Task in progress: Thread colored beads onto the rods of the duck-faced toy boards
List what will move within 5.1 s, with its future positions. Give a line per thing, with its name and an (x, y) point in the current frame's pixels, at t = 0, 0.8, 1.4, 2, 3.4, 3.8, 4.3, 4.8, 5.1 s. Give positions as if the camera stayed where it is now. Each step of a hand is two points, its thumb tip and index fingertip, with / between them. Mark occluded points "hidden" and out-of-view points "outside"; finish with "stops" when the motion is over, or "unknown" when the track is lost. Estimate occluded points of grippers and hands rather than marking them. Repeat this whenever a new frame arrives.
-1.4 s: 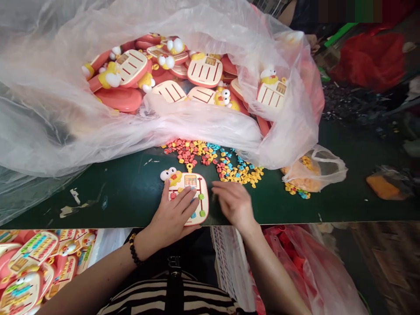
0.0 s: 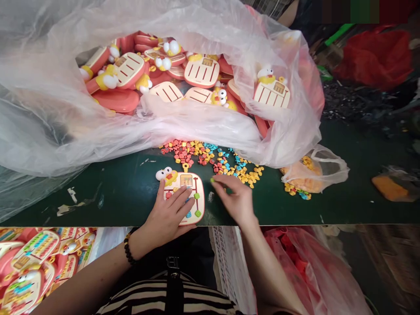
green bead: hidden hidden hidden (210, 180) (197, 197) (197, 197) (198, 197) (198, 208) (198, 207)
green bead: hidden hidden hidden hidden (215, 194) (194, 177) (196, 177) (197, 196) (197, 197)
right hand: (219, 178)/(215, 175) (257, 161)/(255, 163) (261, 157)/(257, 156) (215, 175)/(212, 173) (218, 198)/(211, 192) (197, 172)/(190, 177) (195, 172)/(196, 178) (206, 183)/(205, 173) (255, 186)/(254, 186)

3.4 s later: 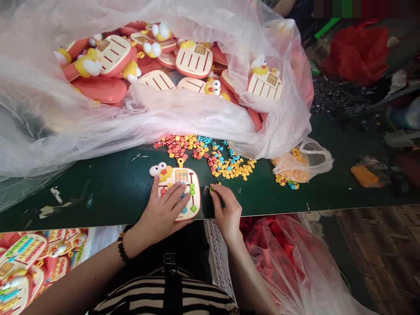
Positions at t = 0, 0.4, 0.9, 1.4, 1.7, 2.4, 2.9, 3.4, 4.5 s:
green bead: (192, 192) (193, 192) (193, 192) (193, 202) (193, 202) (195, 201) (194, 200) (194, 200) hidden
green bead: (211, 188) (189, 172) (191, 172) (192, 190) (192, 192) (194, 191) (194, 190) (193, 191) hidden
yellow bead: hidden hidden hidden hidden (245, 179) (198, 174) (192, 172) hidden hidden
left hand: (192, 217)/(191, 197) (192, 217)/(191, 197) (192, 216)/(191, 197) (192, 216)/(191, 197) (192, 217)/(191, 197) (193, 217)/(191, 196) (193, 216)/(192, 196) (193, 215)/(191, 196) (187, 218)/(195, 211)
right hand: (213, 192)/(206, 186) (191, 167)/(185, 171) (190, 167)/(191, 173) (202, 177)/(200, 167) (249, 179)/(248, 179) (198, 176)/(197, 172) (192, 171)/(190, 169) (192, 173)/(186, 168) (188, 180)/(189, 181)

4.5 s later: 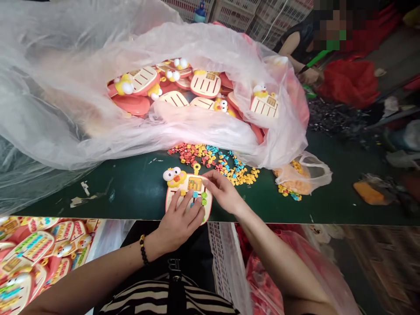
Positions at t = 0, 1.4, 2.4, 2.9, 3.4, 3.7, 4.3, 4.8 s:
duck-faced toy board: (139, 81) hidden (187, 196) (174, 205) (187, 197) (193, 193) stops
right hand: (200, 180)/(200, 182) (222, 179)/(219, 173) (219, 179)/(215, 171) (174, 164)/(170, 158) (222, 154)/(218, 151) (210, 164)/(207, 164) (218, 159)/(216, 160) (207, 178)/(202, 174)

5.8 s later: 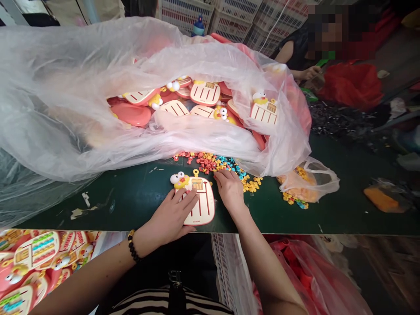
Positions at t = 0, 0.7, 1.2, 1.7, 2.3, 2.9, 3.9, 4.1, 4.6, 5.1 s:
left hand: (194, 226)/(198, 197) (194, 231)/(194, 206) (194, 228)/(193, 207) (193, 229)/(193, 211) (194, 230)/(189, 217) (193, 229)/(187, 199) (193, 225)/(194, 205) (194, 226)/(193, 205) (194, 226)/(193, 204) (191, 225)/(187, 194)
right hand: (217, 175)/(213, 175) (207, 184)/(204, 184) (206, 187)/(201, 180) (199, 204)/(203, 186) (203, 210)/(198, 199) (218, 194)/(211, 185) (209, 185)/(203, 180) (207, 186)/(201, 181) (207, 192)/(201, 183) (194, 205)/(187, 193)

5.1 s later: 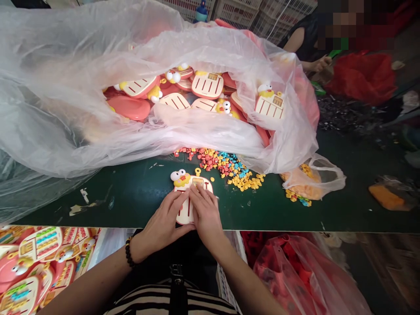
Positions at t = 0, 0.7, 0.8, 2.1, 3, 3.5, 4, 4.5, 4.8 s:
red bead: hidden hidden hidden hidden (206, 192) (198, 191) (185, 202) hidden hidden
left hand: (192, 223)/(188, 192) (193, 222)/(193, 197) (194, 222)/(194, 198) (194, 223)/(194, 202) (191, 224)/(192, 193) (191, 224)/(193, 196) (192, 222)/(187, 188) (195, 227)/(191, 194) (190, 223)/(197, 206)
right hand: (195, 203)/(187, 190) (227, 173)/(225, 169) (222, 170)/(221, 167) (205, 184)/(198, 180) (209, 193)/(205, 193) (202, 189)/(197, 190) (193, 196)/(180, 189) (198, 195)/(190, 200) (225, 175)/(217, 172)

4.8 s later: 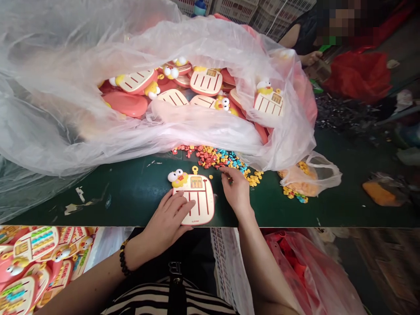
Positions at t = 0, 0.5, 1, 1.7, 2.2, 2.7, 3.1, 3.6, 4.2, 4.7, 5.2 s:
left hand: (188, 220)/(195, 203) (196, 218)/(195, 194) (196, 219)/(194, 192) (196, 220)/(196, 195) (195, 218)/(196, 197) (196, 220)/(194, 190) (195, 219)/(193, 187) (194, 221)/(196, 200) (195, 219)/(192, 188) (195, 222)/(195, 195) (195, 223)/(193, 194)
right hand: (223, 172)/(216, 169) (214, 164)/(210, 165) (206, 186)/(197, 183) (202, 162)/(199, 163) (203, 180)/(198, 173) (198, 198)/(198, 179) (204, 192)/(198, 181) (222, 158)/(218, 160) (197, 201)/(188, 188) (224, 179)/(222, 174) (205, 182)/(198, 177)

